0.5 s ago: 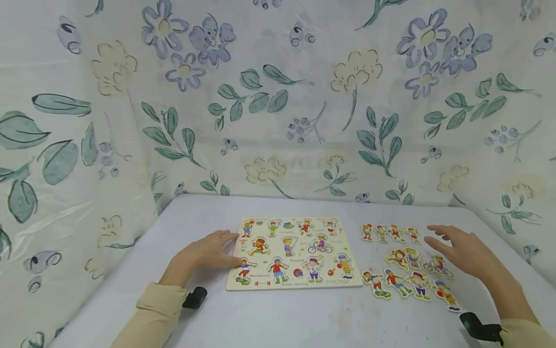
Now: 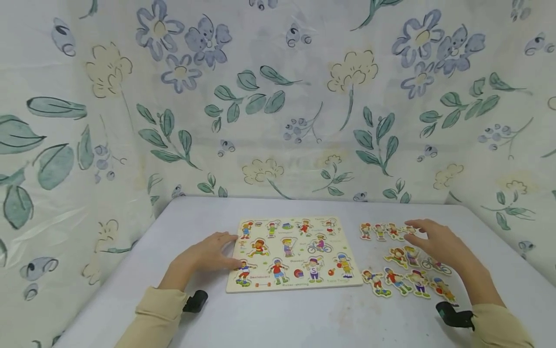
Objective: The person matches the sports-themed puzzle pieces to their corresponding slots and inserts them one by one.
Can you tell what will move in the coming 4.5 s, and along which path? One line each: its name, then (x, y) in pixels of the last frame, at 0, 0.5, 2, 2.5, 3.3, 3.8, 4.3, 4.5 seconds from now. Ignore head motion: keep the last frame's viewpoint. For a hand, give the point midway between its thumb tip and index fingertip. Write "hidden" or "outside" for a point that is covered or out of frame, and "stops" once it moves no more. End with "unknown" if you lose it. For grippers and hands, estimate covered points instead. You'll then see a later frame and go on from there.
puzzle piece of child in orange top and blue shorts: (366, 231) (366, 231) (360, 229) (344, 221) (307, 213) (286, 206) (266, 212) (255, 218)
right hand: (388, 231) (362, 226) (345, 227) (328, 220) (293, 213) (270, 205) (251, 212) (244, 217)

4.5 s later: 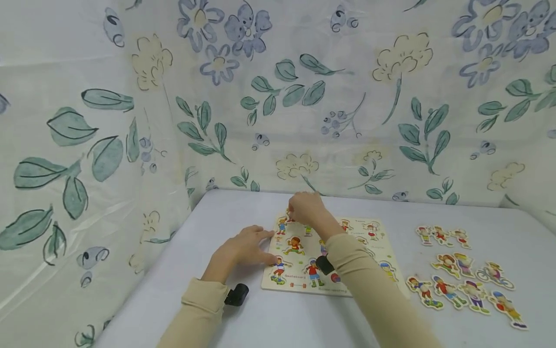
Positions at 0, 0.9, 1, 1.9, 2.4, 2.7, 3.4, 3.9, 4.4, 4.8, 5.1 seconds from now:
puzzle piece of child in orange top and blue shorts: (289, 215) (281, 225) stops
right hand: (277, 214) (268, 224) (269, 225) (272, 226) (279, 223) (292, 220) (318, 222) (340, 213) (370, 208) (392, 211) (403, 219)

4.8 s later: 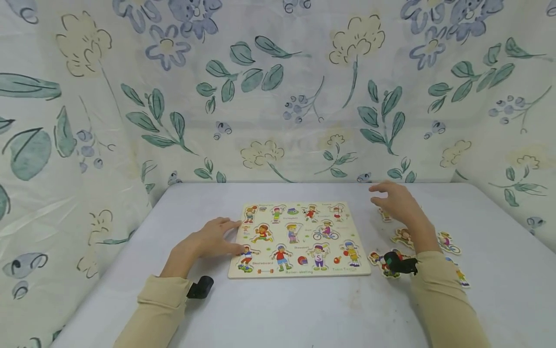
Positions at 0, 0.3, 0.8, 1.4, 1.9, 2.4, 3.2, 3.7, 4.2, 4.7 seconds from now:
right hand: (355, 195) (365, 201) (369, 213) (368, 213) (370, 212) (371, 210) (369, 209) (369, 208) (367, 205) (365, 202)

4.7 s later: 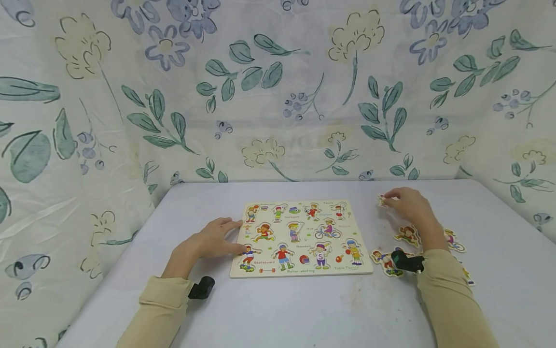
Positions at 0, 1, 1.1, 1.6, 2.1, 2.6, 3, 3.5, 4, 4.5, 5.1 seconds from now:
puzzle piece of child in green top: (382, 202) (362, 196) (360, 196) (352, 196) (335, 201) (313, 205) (291, 206) (279, 211) stops
right hand: (368, 200) (348, 194) (347, 195) (337, 195) (321, 198) (300, 202) (277, 204) (266, 210) stops

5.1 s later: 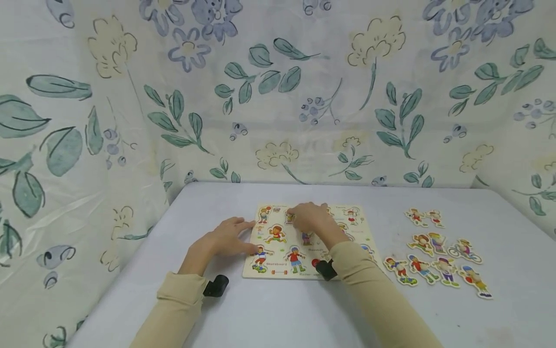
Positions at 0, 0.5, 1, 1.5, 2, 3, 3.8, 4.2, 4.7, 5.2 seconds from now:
right hand: (277, 215) (277, 215) (277, 217) (280, 216) (289, 210) (322, 195) (357, 191) (371, 193) (396, 206) (398, 212)

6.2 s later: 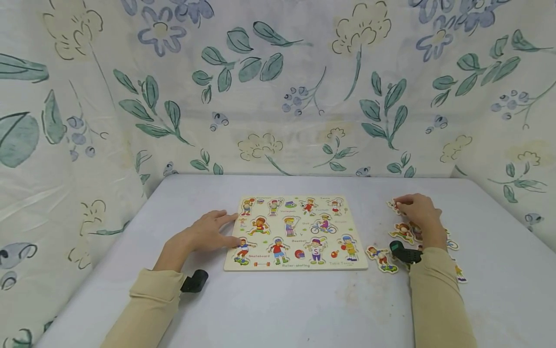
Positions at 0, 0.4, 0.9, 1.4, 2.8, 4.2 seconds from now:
puzzle piece of soccer player in red: (396, 206) (394, 205) (392, 204) (387, 202) (352, 196) (309, 204)
right hand: (381, 203) (380, 201) (379, 199) (373, 197) (336, 191) (300, 196)

